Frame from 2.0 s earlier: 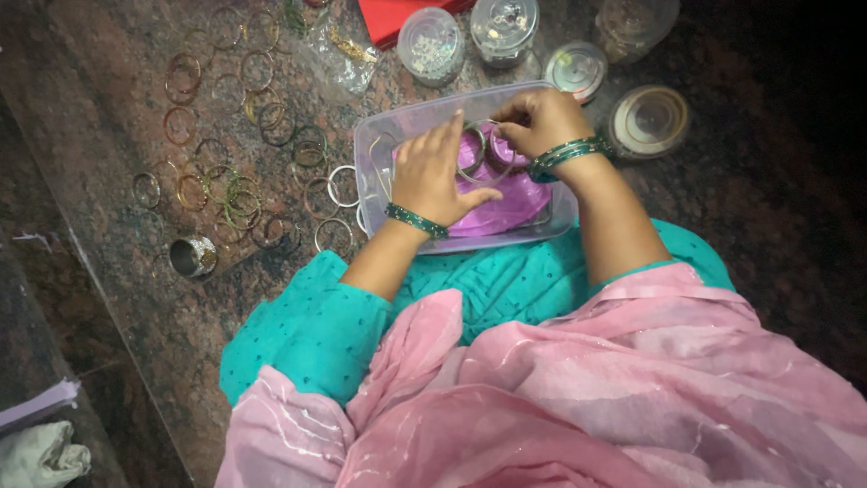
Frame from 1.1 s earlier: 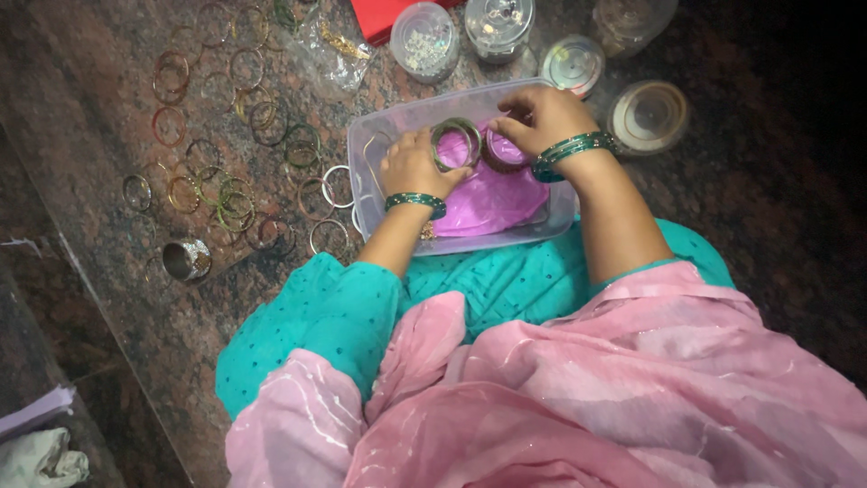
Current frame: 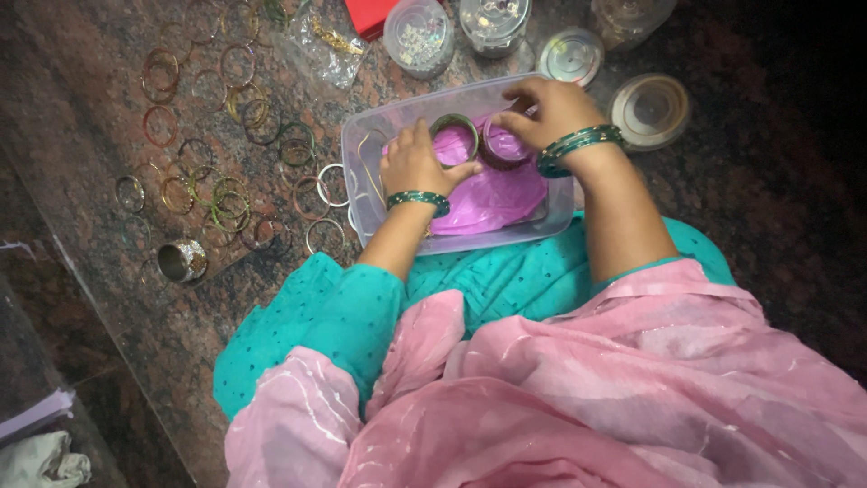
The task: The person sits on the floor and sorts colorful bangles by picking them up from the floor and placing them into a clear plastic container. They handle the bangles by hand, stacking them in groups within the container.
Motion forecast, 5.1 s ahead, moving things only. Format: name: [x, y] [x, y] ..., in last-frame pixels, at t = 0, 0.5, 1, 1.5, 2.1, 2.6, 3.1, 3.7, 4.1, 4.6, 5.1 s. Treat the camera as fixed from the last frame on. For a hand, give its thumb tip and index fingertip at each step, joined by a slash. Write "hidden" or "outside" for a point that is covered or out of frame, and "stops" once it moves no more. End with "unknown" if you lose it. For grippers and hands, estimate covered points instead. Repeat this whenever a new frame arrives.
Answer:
left hand: [477, 172]/[417, 120] [505, 163]/[509, 147] [508, 152]/[507, 154] [511, 145]/[510, 147] [505, 156]/[500, 159] [506, 155]/[503, 155] [453, 153]/[450, 129] [364, 320]/[356, 286] [319, 245]/[315, 233] [326, 227]/[326, 221] [369, 190]/[373, 191]
right hand: [497, 120]/[508, 95] [535, 71]/[548, 60] [529, 78]/[543, 62] [527, 81]/[543, 63] [526, 81]/[543, 63] [527, 83]/[543, 63] [532, 77]/[549, 58] [530, 96]/[545, 77] [447, 211]/[449, 188] [426, 318]/[437, 306] [421, 306]/[438, 301]

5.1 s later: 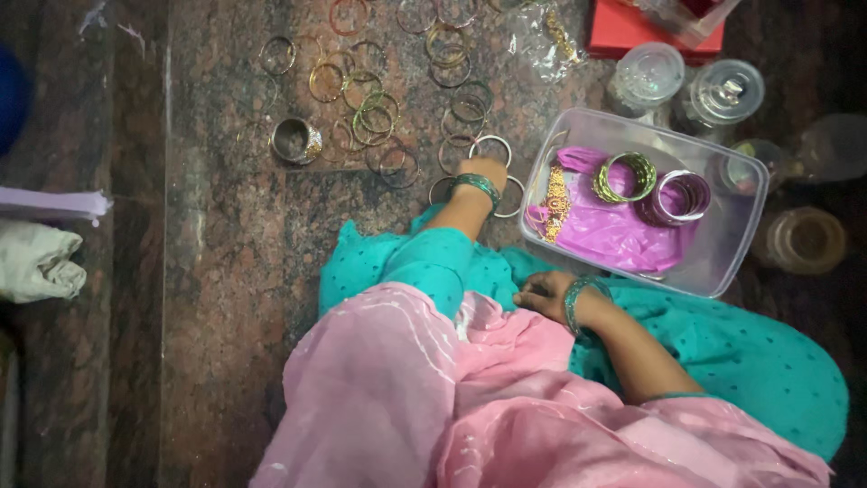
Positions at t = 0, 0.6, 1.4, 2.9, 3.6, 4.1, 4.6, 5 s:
white bangle: [490, 153] [501, 154] [535, 159] [684, 173] [680, 190] [679, 190] [678, 188] [649, 178]
white bangle: [505, 197] [505, 158] [539, 162] [690, 173] [684, 190] stops
left hand: [495, 173]/[493, 175] [497, 149]/[487, 146] [534, 195]/[535, 179] [551, 179]/[556, 162] [541, 170]/[542, 152] [541, 172]/[541, 156] stops
right hand: [517, 301]/[529, 305] [517, 296]/[526, 300] [519, 289]/[518, 285] [648, 205]/[709, 147] [655, 216]/[705, 162] [651, 218]/[705, 167] [648, 219]/[708, 166] [622, 207]/[666, 151]

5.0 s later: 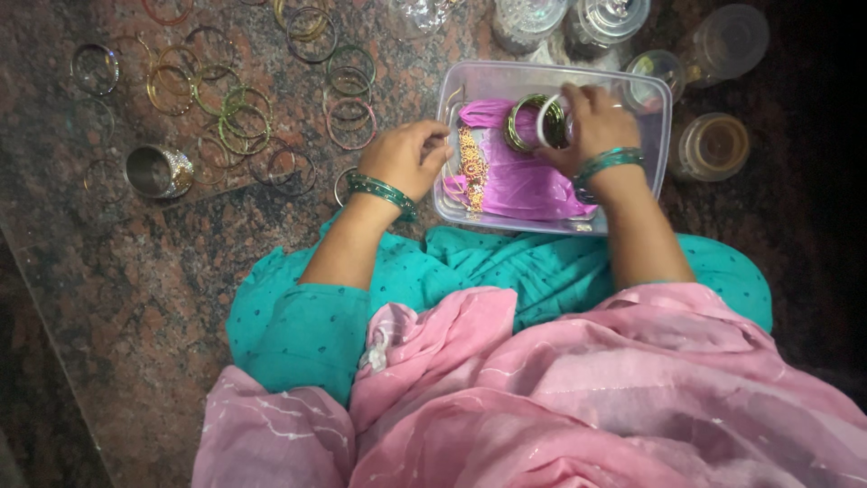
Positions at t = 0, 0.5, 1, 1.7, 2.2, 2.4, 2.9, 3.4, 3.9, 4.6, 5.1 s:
white bangle: [559, 122] [539, 123] stops
red stone-studded bangle: [351, 123] [351, 123] [351, 123] [351, 123] [351, 123] [345, 121] [359, 77] [504, 86] [525, 75] [519, 86] [518, 83]
left hand: [450, 151]/[444, 132] [450, 152]/[446, 133] [450, 154]/[446, 134] [299, 89]/[288, 71] [342, 102]/[338, 100] [366, 130]/[365, 130] [374, 85]/[364, 83] [488, 142]/[490, 123] [378, 55]/[379, 43] outside outside
right hand: [541, 156]/[570, 86] [522, 158]/[546, 87] [521, 158]/[544, 89] [544, 114]/[574, 88] [542, 115]/[557, 107] [534, 122]/[548, 109] [524, 126]/[532, 111] [521, 130]/[517, 117] [522, 123]/[520, 113] [509, 143]/[510, 130] [509, 143]/[508, 131]

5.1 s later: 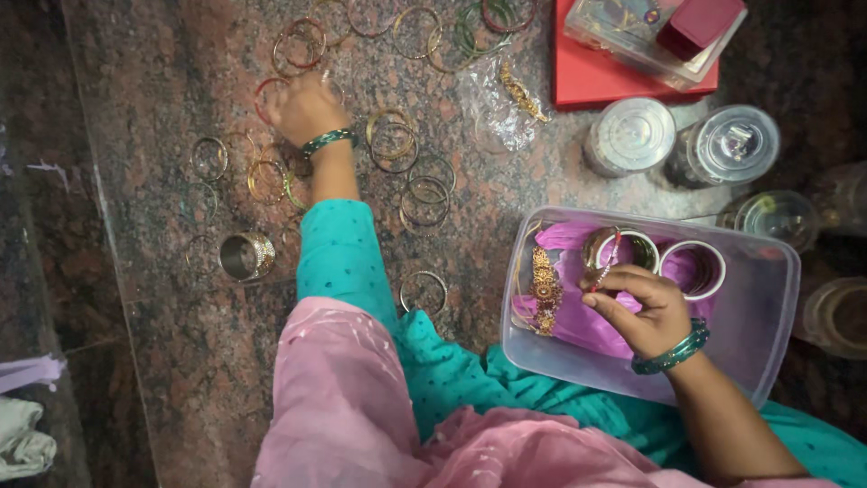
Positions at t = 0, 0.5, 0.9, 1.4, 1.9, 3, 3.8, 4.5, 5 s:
red stone-studded bangle: [606, 258] [593, 251] [580, 248] [577, 241] [579, 242] [607, 338] [600, 344] [672, 232] [686, 226]
red stone-studded bangle: [322, 79] [316, 59] [311, 46] [336, 51] [361, 56] [502, 253] [587, 316] [649, 233] [667, 231]
red stone-studded bangle: [336, 106] [316, 109] [311, 46] [335, 51] [360, 57] [491, 232] [573, 289] [617, 235] [619, 245]
red stone-studded bangle: [371, 14] [371, 14] [369, 25] [366, 39] [363, 52] [509, 260] [582, 306] [634, 234] [643, 238]
dark red bangle: [507, 9] [507, 9] [507, 9] [507, 9] [507, 9] [507, 9] [507, 9] [507, 9] [520, 35]
left hand: [324, 84]/[319, 84] [332, 108]/[321, 106] [323, 50]/[320, 54] [359, 39]/[357, 18] [381, 73]/[353, 44] [508, 281]/[509, 259] [591, 347]/[576, 328] [517, 34]/[512, 27] [517, 64]/[502, 56]
right hand: [590, 302]/[590, 290] [584, 301]/[585, 291] [578, 302]/[580, 289] [576, 302]/[574, 287] [577, 301]/[575, 287] [565, 318]/[567, 302] [594, 306]/[571, 294] [637, 260]/[618, 253] [641, 275]/[620, 270]

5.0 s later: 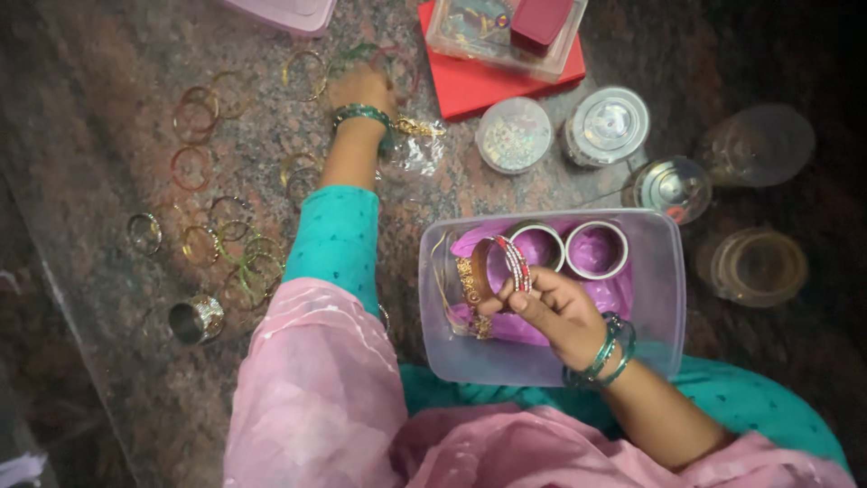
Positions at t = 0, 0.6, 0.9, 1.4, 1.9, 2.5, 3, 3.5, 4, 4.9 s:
red stone-studded bangle: [501, 268] [491, 292] [494, 299] [472, 330] [452, 364] [461, 356] [467, 366] [503, 339] [513, 315] [518, 313]
red stone-studded bangle: [501, 268] [491, 292] hidden hidden hidden hidden hidden hidden hidden hidden
red stone-studded bangle: [501, 268] [491, 292] hidden hidden hidden hidden hidden hidden hidden hidden
red stone-studded bangle: [501, 268] [491, 292] hidden hidden hidden hidden hidden hidden hidden hidden
dark red bangle: [396, 68] [394, 91] [430, 230] [376, 385] [405, 393] [430, 380] [459, 377] [496, 348] [504, 319] [509, 316]
rust-red bangle pair: [196, 115] [196, 115] [196, 115] [196, 115] [196, 115] hidden hidden hidden [166, 165] [118, 209]
left hand: [397, 98]/[382, 92] [377, 116]/[377, 110] [403, 269]/[404, 256] [371, 424]/[371, 402] [416, 426]/[408, 407] [424, 423]/[422, 408] [405, 417]/[404, 404] [190, 292]/[183, 282] [198, 192]/[176, 165] [137, 230]/[128, 229]
right hand: [518, 299]/[502, 296] [504, 326]/[490, 316] [500, 328]/[483, 312] [480, 366]/[465, 347] [445, 406]/[433, 388] [467, 381]/[459, 370] [491, 376]/[476, 362] [519, 351]/[516, 345] [544, 335]/[532, 331] [549, 330]/[538, 327]

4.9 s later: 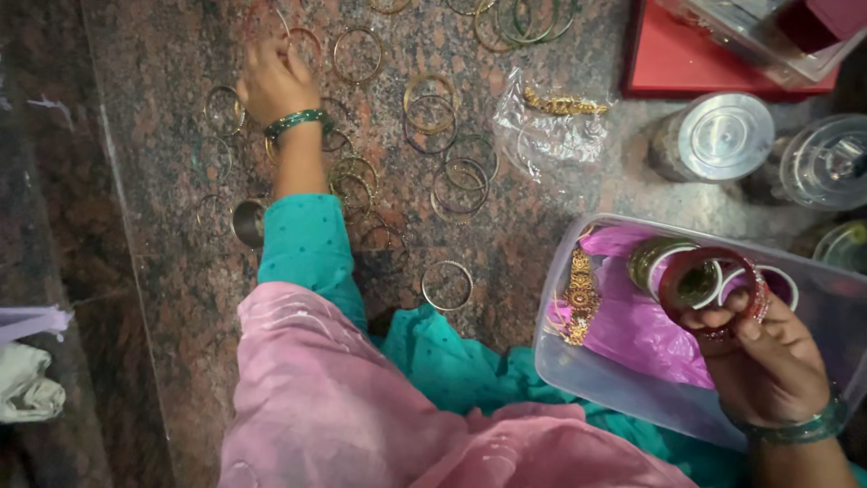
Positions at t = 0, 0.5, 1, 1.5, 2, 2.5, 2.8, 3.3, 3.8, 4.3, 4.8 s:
red stone-studded bangle: [714, 293] [706, 287] [703, 298] [667, 328] [628, 330] [612, 322] [592, 292] [630, 344] [632, 368] [638, 415] [663, 407]
dark red bangle: [711, 293] [703, 287] [700, 298] [662, 326] [625, 328] [607, 320] [591, 292] [627, 344] [628, 367] [634, 414] [660, 405]
rust-red bangle pair: [267, 27] [285, 65] [300, 73] [427, 168] [619, 310] [598, 310] [586, 281] [622, 332] [621, 353] [623, 400] [647, 389]
orange-red bangle: [298, 52] [287, 66] [300, 74] [424, 170] [614, 317] [592, 316] [580, 287] [617, 339] [616, 360] [621, 407] [647, 397]
left hand: [294, 53]/[286, 49] [301, 79]/[301, 71] [319, 83]/[316, 84] [517, 200]/[510, 181] [621, 329]/[631, 322] [626, 346]/[637, 335] [615, 328]/[626, 318] [643, 375]/[658, 350] [642, 418]/[667, 396] [635, 469]/[666, 450] [667, 454]/[687, 436]
right hand: [753, 326]/[738, 317] [744, 319]/[730, 317] [736, 332]/[724, 326] [660, 362]/[655, 336] [607, 388]/[615, 358] [593, 390]/[609, 376] [633, 386]/[655, 373] [598, 421]/[659, 334] [611, 435]/[651, 344] [607, 472]/[636, 366] [630, 454]/[677, 371]

